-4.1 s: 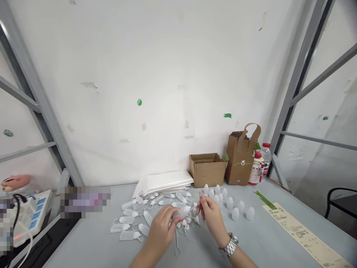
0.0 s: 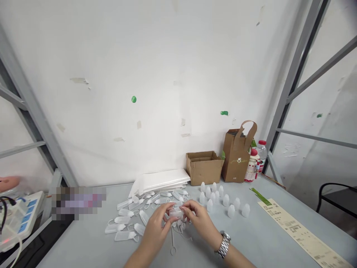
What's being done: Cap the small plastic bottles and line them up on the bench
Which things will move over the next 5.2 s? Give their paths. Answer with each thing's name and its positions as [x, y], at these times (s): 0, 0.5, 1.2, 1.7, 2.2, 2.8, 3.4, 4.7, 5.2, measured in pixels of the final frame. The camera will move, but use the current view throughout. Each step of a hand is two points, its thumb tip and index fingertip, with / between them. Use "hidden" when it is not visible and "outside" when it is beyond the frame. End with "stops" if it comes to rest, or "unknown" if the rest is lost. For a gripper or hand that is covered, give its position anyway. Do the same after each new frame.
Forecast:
small translucent plastic bottle: [176, 213] [200, 201] [210, 204] hidden hidden [211, 201] stops
small translucent plastic bottle: hidden hidden hidden hidden hidden hidden hidden [156, 198] [161, 191]
left hand: [175, 215]/[175, 205] [159, 206]/[159, 199] [151, 209]/[152, 207] [151, 208]/[152, 207] [154, 203]/[155, 203] [176, 217]/[178, 221] [174, 216]/[176, 219] [152, 204]/[152, 208] [150, 199]/[153, 200]
right hand: [182, 206]/[180, 209] [198, 200]/[200, 205] [211, 198]/[210, 199] [205, 191]/[210, 188] [195, 196]/[197, 192] [178, 211]/[176, 218] [176, 214]/[175, 214] [181, 210]/[178, 204] [184, 207]/[180, 207]

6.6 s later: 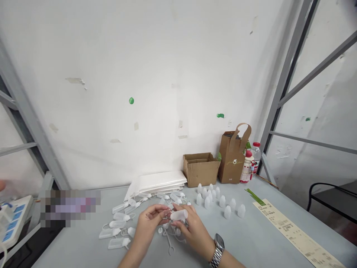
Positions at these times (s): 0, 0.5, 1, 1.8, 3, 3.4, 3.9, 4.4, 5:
small translucent plastic bottle: [180, 215] [182, 210] [180, 211] [176, 215] [176, 215] [183, 212] [179, 214] [177, 222] [203, 201]
left hand: [167, 209]/[166, 208] [169, 209]/[170, 210] [167, 207]/[168, 217] [172, 218]/[173, 221] [168, 212]/[166, 226] [164, 210]/[164, 219] [168, 211]/[170, 205] [161, 207]/[165, 215] [147, 206]/[146, 200]
right hand: [175, 221]/[173, 201] [178, 210]/[177, 208] [180, 206]/[181, 213] [178, 208]/[181, 220] [176, 216]/[170, 214] [184, 213]/[179, 208] [178, 218]/[174, 211] [174, 224]/[173, 223] [199, 199]/[198, 199]

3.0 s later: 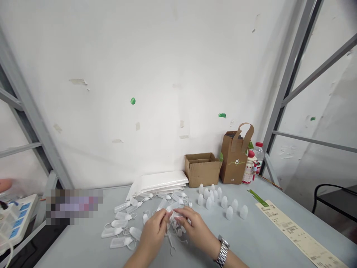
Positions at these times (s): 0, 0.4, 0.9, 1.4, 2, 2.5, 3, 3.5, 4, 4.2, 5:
small translucent plastic bottle: [178, 215] [185, 212] [181, 215] [179, 222] [204, 201] [205, 202] [207, 204] [209, 207] [212, 211] stops
small translucent plastic bottle: hidden hidden hidden hidden hidden hidden hidden [155, 210] [174, 216] [174, 219] [174, 221]
white nozzle cap with tether: hidden hidden hidden hidden hidden hidden hidden [155, 198] [169, 209] [168, 213] [168, 214]
left hand: [169, 213]/[168, 226] [166, 210]/[166, 219] [170, 211]/[172, 205] [163, 207]/[167, 215] [149, 206]/[148, 200] [149, 209]/[142, 206] [147, 214]/[144, 213] [154, 198]/[157, 195] [167, 205]/[173, 204] [165, 203]/[171, 207] [164, 207]/[167, 207]
right hand: [178, 216]/[172, 214] [186, 213]/[181, 208] [179, 218]/[175, 211] [176, 225]/[175, 223] [201, 199]/[200, 199] [202, 204]/[202, 201] [197, 197]/[201, 193] [190, 200]/[188, 198] [173, 216]/[174, 224] [172, 219]/[176, 225] [172, 225]/[179, 225]

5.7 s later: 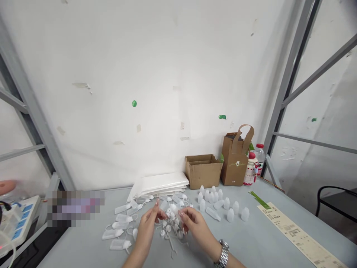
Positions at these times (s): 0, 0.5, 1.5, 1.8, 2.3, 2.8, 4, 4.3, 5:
small translucent plastic bottle: [177, 216] [176, 221] [177, 218] [175, 216] [177, 221] [182, 212] [182, 214] [189, 204] [205, 193]
left hand: [161, 203]/[166, 214] [172, 212]/[175, 214] [169, 209]/[172, 211] [170, 209]/[173, 209] [172, 211]/[174, 213] [164, 208]/[165, 210] [173, 211]/[172, 224] [167, 206]/[167, 221] [137, 209]/[137, 202]
right hand: [179, 211]/[181, 220] [178, 215]/[177, 229] [176, 217]/[178, 218] [176, 217]/[178, 222] [175, 224]/[174, 221] [185, 218]/[182, 212] [186, 215]/[179, 213] [195, 204]/[189, 203] [201, 193]/[202, 193]

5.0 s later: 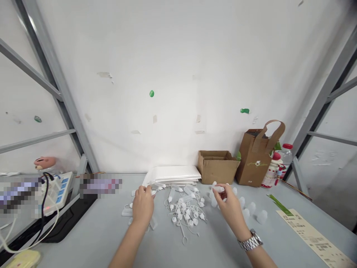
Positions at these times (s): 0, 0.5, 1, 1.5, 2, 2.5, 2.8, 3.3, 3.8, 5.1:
small translucent plastic bottle: [219, 189] [216, 191] [230, 187] [225, 197] hidden hidden hidden hidden hidden hidden
small translucent plastic bottle: hidden hidden hidden hidden hidden hidden [154, 186] [181, 202] [186, 205] [186, 211]
left hand: [150, 194]/[151, 188] [150, 191]/[149, 186] [150, 191]/[150, 188] [145, 191]/[146, 184] [142, 192]/[145, 186] [165, 191]/[168, 188] [157, 184]/[157, 181] [178, 195]/[177, 193] [181, 198]/[179, 196] [184, 202]/[181, 202]
right hand: [215, 189]/[215, 189] [213, 189]/[212, 188] [226, 186]/[226, 187] [225, 197]/[224, 198] [222, 187]/[222, 186] [197, 202]/[194, 197] [195, 205]/[192, 201] [191, 209]/[190, 215] [194, 203]/[195, 214] [190, 209]/[191, 213]

